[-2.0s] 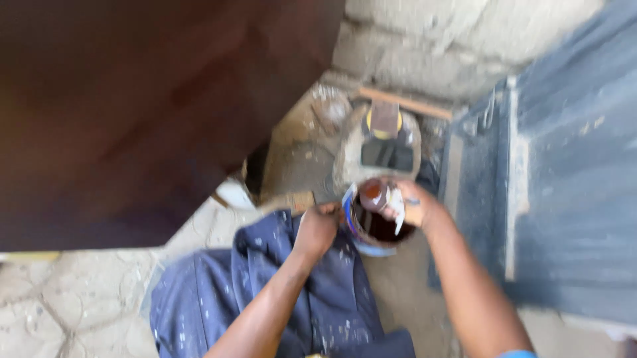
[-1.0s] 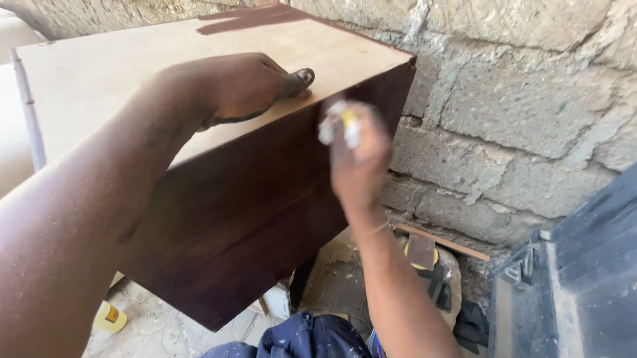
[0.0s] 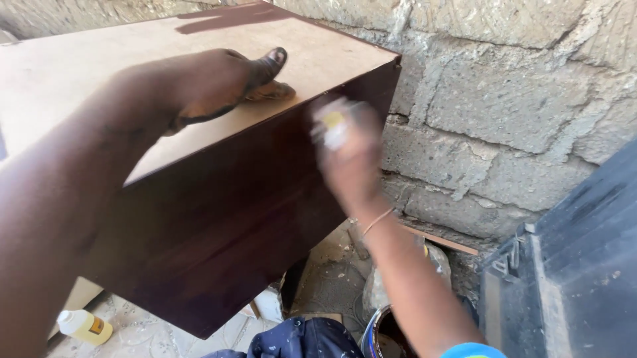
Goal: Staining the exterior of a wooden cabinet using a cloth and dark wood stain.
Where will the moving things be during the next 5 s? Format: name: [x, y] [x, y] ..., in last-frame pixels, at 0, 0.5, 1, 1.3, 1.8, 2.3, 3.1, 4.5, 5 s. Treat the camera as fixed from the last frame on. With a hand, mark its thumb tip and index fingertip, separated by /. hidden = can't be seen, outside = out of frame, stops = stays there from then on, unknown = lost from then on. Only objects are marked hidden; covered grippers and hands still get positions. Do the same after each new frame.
stain-soaked cloth pad: [329, 121] [187, 197] [320, 137] [125, 267] [153, 245] [229, 330] [398, 304] [394, 319] [388, 321]
blue can of dark wood stain: [388, 336] [388, 336] [388, 336] [388, 336] [388, 336] [388, 336] [388, 336] [380, 307] [384, 310]
left hand: [276, 54]/[261, 90] [246, 19]/[278, 67] [170, 169]/[199, 117] [187, 162]/[209, 113] [217, 132]/[230, 97] [143, 303]/[158, 291] [336, 321]/[345, 312] [361, 324]/[369, 326] [363, 319]/[370, 320]
right hand: [326, 120]/[324, 109] [192, 200]/[195, 178] [317, 132]/[322, 133] [119, 264]/[123, 248] [297, 165]/[302, 157] [273, 268]/[264, 254] [401, 301]/[403, 294] [393, 308]/[394, 311] [384, 308]/[391, 314]

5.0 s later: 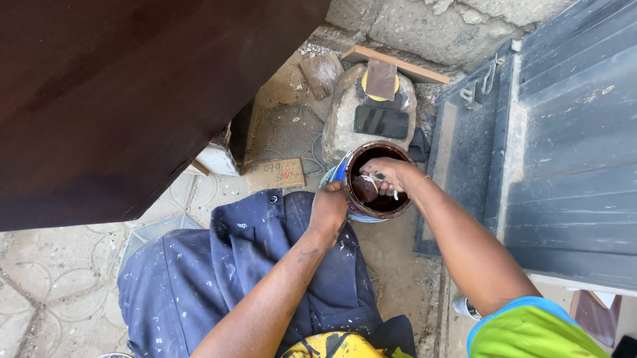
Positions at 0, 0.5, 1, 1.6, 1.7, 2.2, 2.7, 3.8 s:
stain-soaked cloth pad: [370, 186] [378, 180] [390, 72] outside outside outside outside outside
blue can of dark wood stain: [376, 183] [381, 181] [597, 144] stops
right hand: [365, 174]/[373, 179] [371, 163]/[376, 170] [407, 84]/[396, 54] outside outside outside outside outside

